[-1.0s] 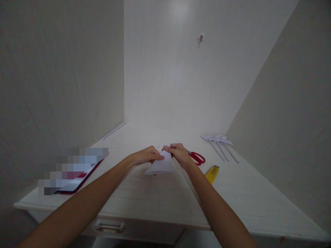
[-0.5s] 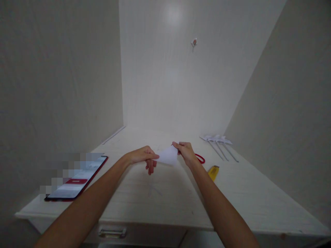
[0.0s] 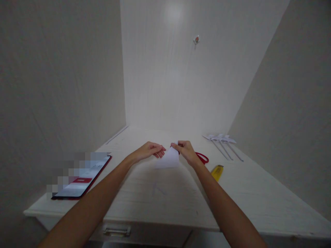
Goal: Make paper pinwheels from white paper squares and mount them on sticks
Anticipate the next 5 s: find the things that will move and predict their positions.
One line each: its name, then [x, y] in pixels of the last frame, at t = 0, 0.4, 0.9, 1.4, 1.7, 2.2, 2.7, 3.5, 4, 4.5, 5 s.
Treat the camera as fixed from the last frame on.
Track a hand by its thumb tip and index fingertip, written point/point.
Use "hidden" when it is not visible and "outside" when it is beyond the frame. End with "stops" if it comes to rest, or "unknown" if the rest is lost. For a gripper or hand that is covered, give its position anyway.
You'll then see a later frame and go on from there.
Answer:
folded white paper triangle: [169, 158] [163, 146] [151, 129] [145, 124] [147, 124] [145, 127] [145, 126] [147, 127] stops
red-handled scissors: [200, 157] [193, 156] [194, 155] [174, 144] [168, 146] [160, 155] stops
left hand: [163, 147]/[165, 152] [161, 145]/[159, 139] [153, 135]/[148, 125] [151, 133]/[148, 125] [151, 132]/[149, 125] [153, 134]/[150, 129] [153, 135]/[151, 128] stops
right hand: [172, 144]/[176, 150] [190, 146]/[189, 148] [194, 155]/[194, 155] [169, 145]/[169, 146] [165, 150]/[161, 148] [163, 150]/[153, 158] [162, 151]/[153, 159] [163, 149]/[153, 159] [163, 149]/[153, 159] [162, 150]/[155, 160] [162, 150]/[156, 160]

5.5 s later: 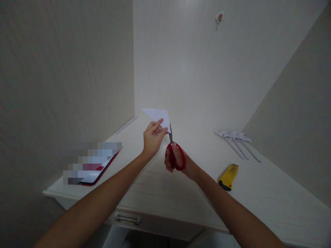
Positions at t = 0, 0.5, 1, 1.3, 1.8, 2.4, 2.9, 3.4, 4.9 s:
folded white paper triangle: [160, 117] [160, 117] [156, 115] [157, 115] [158, 116] [166, 120] stops
red-handled scissors: [173, 149] [173, 149] [174, 149] [177, 145] stops
left hand: [167, 128]/[165, 119] [168, 128]/[165, 119] [164, 126]/[163, 119] [164, 125]/[160, 115] [165, 125]/[161, 115] [171, 131]/[168, 120] [174, 133]/[171, 122] stops
right hand: [174, 142]/[168, 154] [173, 143]/[167, 156] [171, 144]/[167, 156] [170, 146]/[173, 152] [183, 139]/[172, 153] [184, 137]/[173, 151] [187, 135]/[174, 148] [186, 136]/[175, 150] [184, 138]/[174, 151]

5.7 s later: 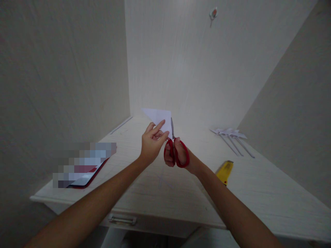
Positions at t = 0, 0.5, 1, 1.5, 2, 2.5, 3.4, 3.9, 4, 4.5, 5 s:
folded white paper triangle: [162, 118] [162, 119] [160, 118] [160, 118] [158, 118] [159, 118] [161, 122] [169, 126] stops
red-handled scissors: [174, 144] [174, 145] [181, 140] [183, 141] [181, 143] [183, 141] [181, 145] [183, 141] stops
left hand: [168, 132]/[166, 120] [168, 132]/[166, 120] [166, 130]/[161, 116] [165, 130]/[157, 112] [163, 129]/[154, 111] [163, 129]/[156, 112] [165, 132]/[158, 115] [173, 137]/[164, 120] [173, 137]/[164, 121] [178, 140]/[165, 122] [179, 141]/[165, 122]
right hand: [176, 137]/[168, 150] [174, 137]/[168, 152] [180, 133]/[173, 145] [178, 138]/[175, 147] [170, 145]/[176, 151] [172, 137]/[175, 143] [182, 132]/[171, 151] [184, 131]/[171, 148] [184, 131]/[171, 147] [186, 131]/[174, 149] [186, 132]/[174, 151]

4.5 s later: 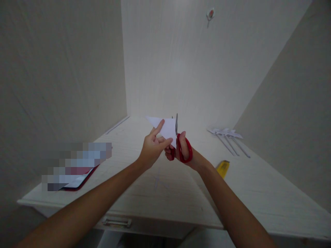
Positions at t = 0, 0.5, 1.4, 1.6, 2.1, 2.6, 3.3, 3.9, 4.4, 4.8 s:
folded white paper triangle: [167, 127] [167, 127] [167, 128] [167, 127] [162, 127] [167, 133] [170, 141] [170, 139] [173, 138] [175, 139]
red-handled scissors: [178, 139] [178, 140] [179, 141] [179, 141] [185, 145] [185, 154] stops
left hand: [175, 139]/[162, 121] [176, 140]/[162, 122] [175, 141]/[162, 122] [175, 141]/[162, 122] [164, 132]/[163, 121] [169, 137]/[172, 132] [170, 139]/[170, 139] [166, 132]/[172, 131] [171, 141]/[173, 135] [173, 142]/[173, 134]
right hand: [183, 131]/[171, 149] [183, 132]/[171, 150] [181, 133]/[169, 151] [180, 133]/[169, 152] [182, 145]/[186, 147] [181, 137]/[180, 144] [174, 138]/[173, 142] [178, 140]/[171, 137] [176, 140]/[171, 128] [176, 136]/[173, 133]

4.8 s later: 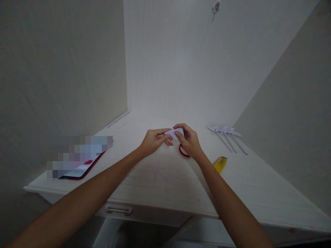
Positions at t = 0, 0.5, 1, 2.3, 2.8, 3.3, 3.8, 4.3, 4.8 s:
folded white paper triangle: [175, 134] [175, 134] [175, 134] [172, 139] [173, 138] [173, 138] [174, 140] [173, 140] [170, 144]
left hand: [173, 137]/[173, 129] [173, 134]/[173, 132] [173, 134]/[174, 133] [169, 139]/[171, 141] [169, 137]/[170, 139] [169, 137]/[170, 138] [171, 139]/[171, 140] [170, 140]/[169, 144] [171, 142]/[160, 151]
right hand: [176, 132]/[174, 128] [176, 131]/[174, 130] [176, 131]/[174, 130] [178, 138]/[177, 137] [177, 135]/[176, 130] [176, 135]/[176, 135] [177, 135]/[177, 136] [176, 137]/[174, 137] [170, 142]/[170, 144]

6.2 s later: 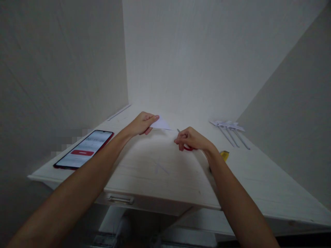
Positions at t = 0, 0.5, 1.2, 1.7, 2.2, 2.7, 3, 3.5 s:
folded white paper triangle: [161, 124] [164, 134] [164, 142] [163, 156] [157, 149] [169, 133] [164, 141] [160, 152]
left hand: [161, 117]/[154, 128] [170, 130]/[168, 134] [164, 129]/[156, 135] [162, 145]/[164, 147] [148, 157]/[158, 153] [149, 182]/[163, 170] [140, 150]/[151, 143] [155, 156]/[160, 152]
right hand: [175, 138]/[179, 144] [168, 135]/[171, 143] [173, 140]/[180, 147] [169, 149]/[167, 152] [162, 145]/[162, 148] [177, 131]/[179, 137] [172, 137]/[174, 142] [167, 145]/[166, 150]

